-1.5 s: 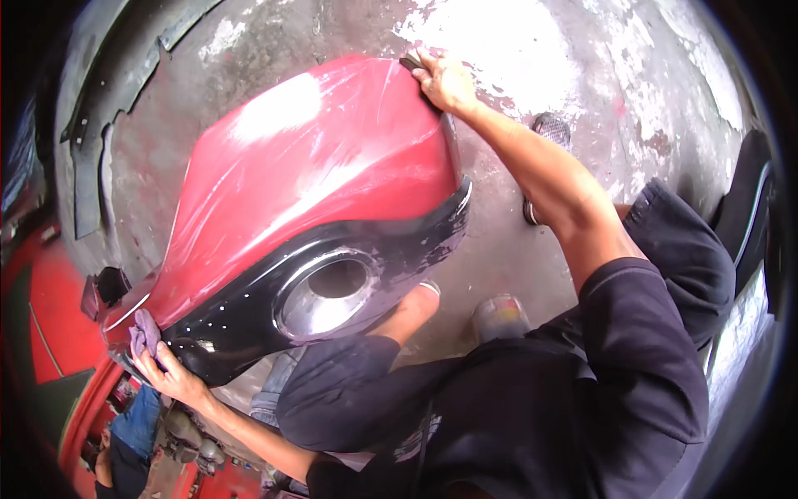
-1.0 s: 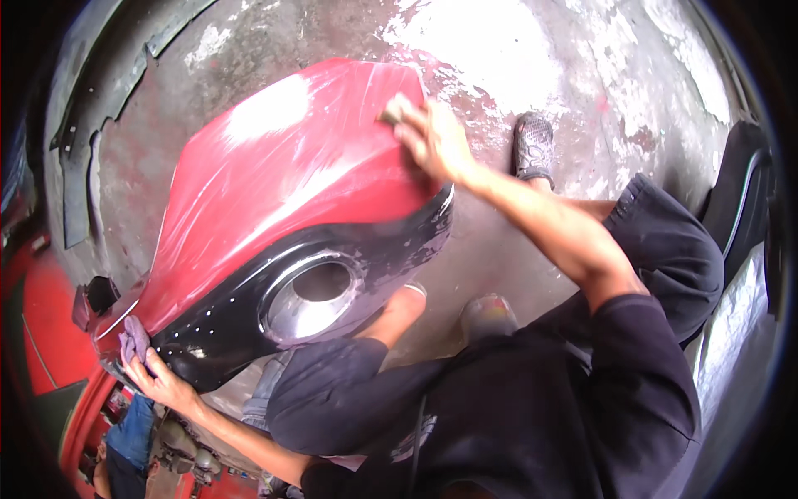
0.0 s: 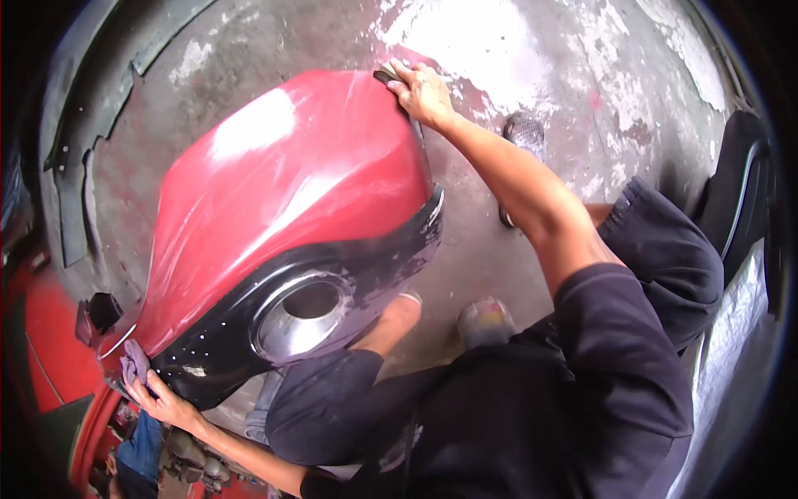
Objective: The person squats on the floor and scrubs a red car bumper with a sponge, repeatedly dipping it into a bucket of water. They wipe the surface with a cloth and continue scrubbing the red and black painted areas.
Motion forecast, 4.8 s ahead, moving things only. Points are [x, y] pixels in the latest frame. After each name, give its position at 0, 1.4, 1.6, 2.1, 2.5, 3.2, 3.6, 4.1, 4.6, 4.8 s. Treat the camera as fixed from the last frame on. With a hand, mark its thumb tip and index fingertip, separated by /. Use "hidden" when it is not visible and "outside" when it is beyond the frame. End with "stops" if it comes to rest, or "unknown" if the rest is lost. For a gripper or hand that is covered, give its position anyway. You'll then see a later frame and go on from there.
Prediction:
sanding sponge block: [387, 75] [246, 187] [330, 104] [269, 195] [305, 169] [220, 217] [411, 76] [433, 6] [328, 49] [345, 118]
purple cloth: [135, 362] [140, 376] [137, 366] [136, 368] [136, 367] [135, 349] [288, 132] [318, 215] [237, 454] [292, 446]
left hand: [145, 378]/[135, 375] [152, 382]/[140, 378] [150, 379]/[138, 374] [150, 380]/[137, 375] [150, 377]/[136, 369] [152, 349]/[133, 341] [299, 160]/[280, 142] [336, 237]/[330, 218] [252, 453]/[240, 454] [299, 447]/[285, 446]
right hand: [381, 93]/[380, 75] [279, 173]/[257, 164] [330, 130]/[311, 117] [297, 201]/[279, 194] [321, 185]/[300, 175] [240, 216]/[214, 197] [435, 109]/[380, 44] outside [336, 275]/[311, 246] [367, 380]/[343, 355]

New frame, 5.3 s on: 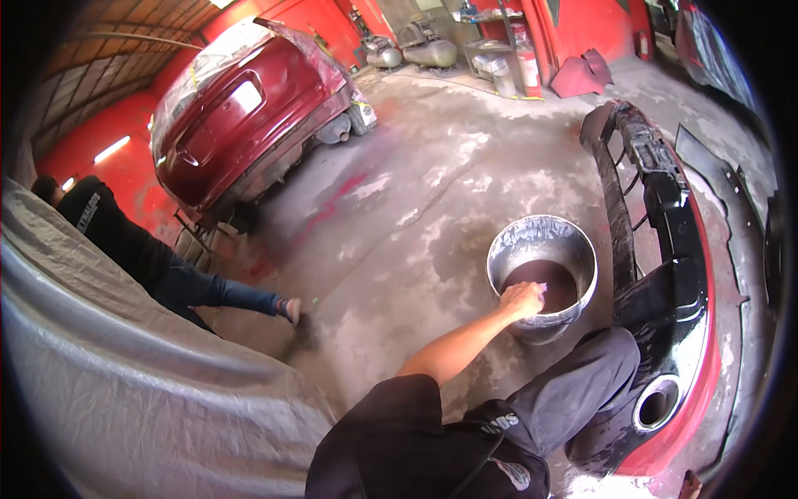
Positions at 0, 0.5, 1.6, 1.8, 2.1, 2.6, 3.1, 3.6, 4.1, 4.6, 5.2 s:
sanding sponge block: [691, 483] hidden [688, 487] hidden hidden hidden hidden hidden [666, 447] [647, 474] [659, 455]
purple cloth: [541, 293] hidden hidden hidden hidden hidden hidden [552, 246] [710, 314] [687, 423] [717, 305]
left hand: [536, 300]/[540, 293] [536, 304]/[536, 304] [533, 306]/[537, 302] [541, 306]/[547, 302] [524, 306]/[523, 306] [531, 287]/[537, 283] [541, 316]/[540, 312] [559, 249]/[561, 243] [706, 317]/[718, 311] [672, 431]/[679, 429] [718, 318]/[719, 303]
right hand: [598, 402]/[605, 386] [603, 397]/[610, 381] [686, 461]/[695, 447] [690, 484]/[699, 472] [685, 487]/[694, 476] unknown

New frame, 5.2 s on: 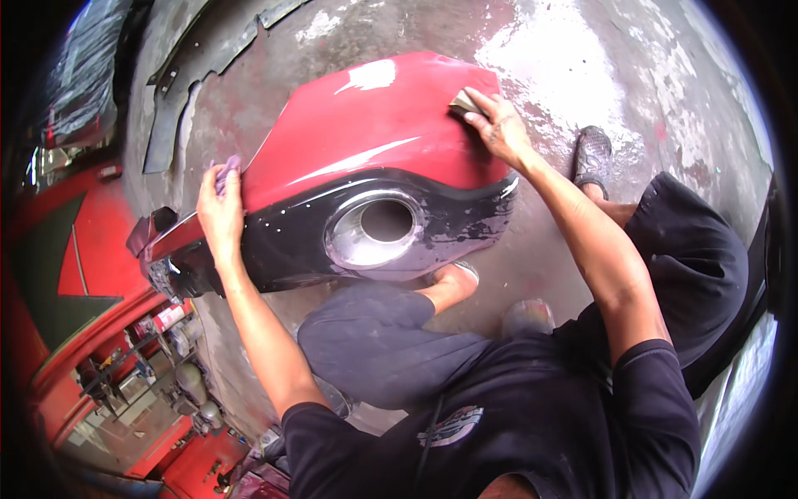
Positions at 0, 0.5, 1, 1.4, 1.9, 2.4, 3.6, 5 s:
sanding sponge block: [463, 104] [436, 107] [270, 174] [371, 130] [443, 85] [468, 69] [475, 116] [428, 89]
purple cloth: [227, 173] [256, 135] [264, 127] [263, 121] [259, 121] [262, 119] [256, 126] [271, 118]
left hand: [238, 166]/[227, 162] [267, 138]/[257, 131] [276, 118]/[279, 115] [277, 119]/[275, 116] [279, 120]/[275, 117] [278, 120]/[274, 118] [271, 122]/[266, 119] [278, 116]/[280, 114]
right hand: [469, 115]/[470, 89] [446, 117]/[439, 91] [326, 166]/[308, 161] [391, 125]/[391, 122] [453, 97]/[449, 85] [465, 87]/[462, 73] [484, 125]/[481, 104] [420, 106]/[408, 91]

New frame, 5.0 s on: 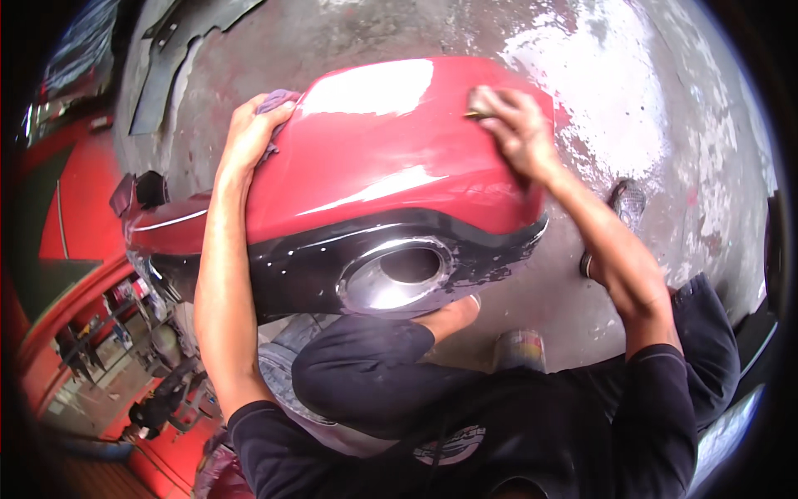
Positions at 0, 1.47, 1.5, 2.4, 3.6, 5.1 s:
sanding sponge block: [478, 106] [258, 178] [267, 177] [319, 136] [337, 97] [246, 194]
purple cloth: [278, 110] [277, 118] [275, 122] [272, 130] [273, 129] [271, 121]
left hand: [287, 109]/[290, 104] [277, 110]/[290, 106] [275, 111]/[288, 110] [274, 108]/[283, 110] [263, 110]/[273, 110] [265, 105]/[271, 108]
right hand: [464, 124]/[454, 104] [309, 173]/[285, 157] [313, 169]/[287, 153] [347, 140]/[320, 115] [360, 109]/[338, 86] [292, 185]/[266, 168]

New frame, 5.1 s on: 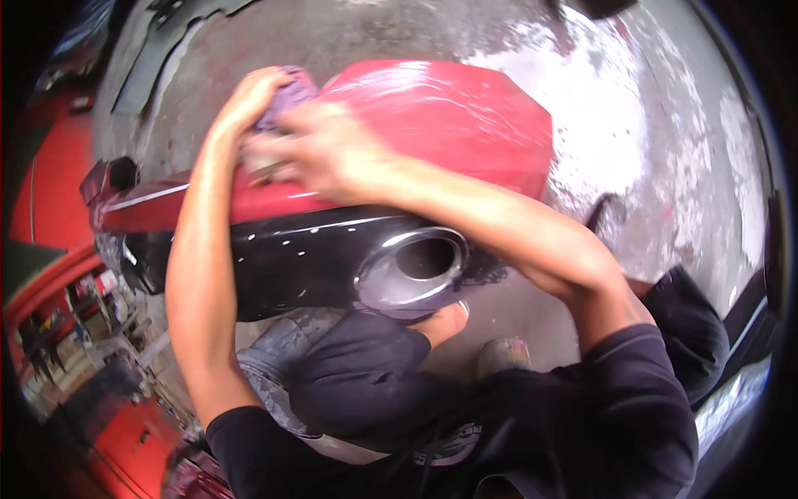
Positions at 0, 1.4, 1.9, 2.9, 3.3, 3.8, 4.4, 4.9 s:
sanding sponge block: [258, 162] [295, 124] [335, 126] [358, 74] [354, 80] [301, 117] [430, 69] [361, 90]
purple cloth: [288, 95] [292, 91] [284, 104] [293, 99] [297, 95] [296, 93] [305, 90] [293, 100]
right hand: [312, 160]/[288, 137] [331, 139]/[307, 112] [364, 134]/[343, 109] [366, 91]/[347, 67] [364, 99]/[347, 81] [337, 122]/[311, 95] [419, 88]/[402, 64] [367, 112]/[350, 88]

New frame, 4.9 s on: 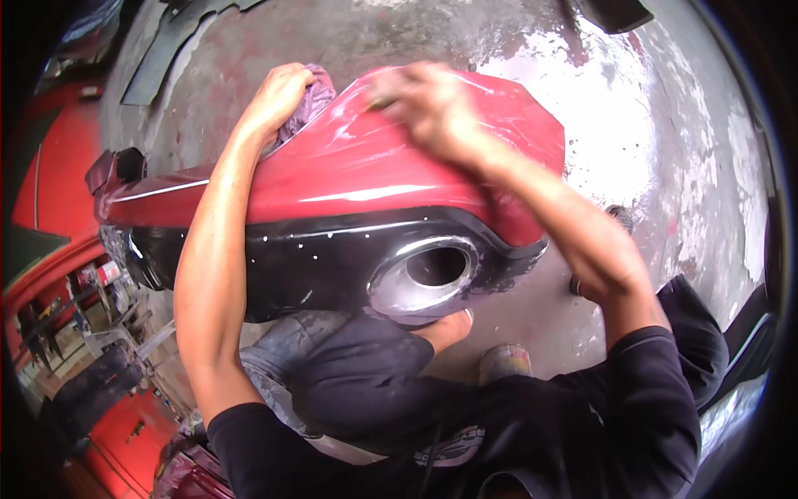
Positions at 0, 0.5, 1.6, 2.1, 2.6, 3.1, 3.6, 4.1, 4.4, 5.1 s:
sanding sponge block: [380, 94] [295, 152] [442, 119] [519, 105] [541, 105] [487, 115] [406, 140] [520, 99] [511, 107] [532, 130]
purple cloth: [309, 99] [299, 98] [303, 101] [312, 90] [315, 84] [311, 84] [308, 86] [308, 82] [308, 85] [303, 87]
left hand: [306, 72]/[312, 80] [297, 70]/[302, 73] [315, 81]/[324, 86] [318, 86]/[325, 86] [326, 83]/[329, 83] [324, 87]/[324, 82] [321, 92]/[320, 87] stops
right hand: [385, 116]/[369, 91] [343, 156]/[317, 136] [454, 137]/[441, 117] [500, 115]/[492, 97] [524, 111]/[517, 101] [479, 135]/[483, 112] [448, 151]/[438, 133] [520, 113]/[523, 94] [515, 119]/[521, 101] [540, 141]/[546, 124]

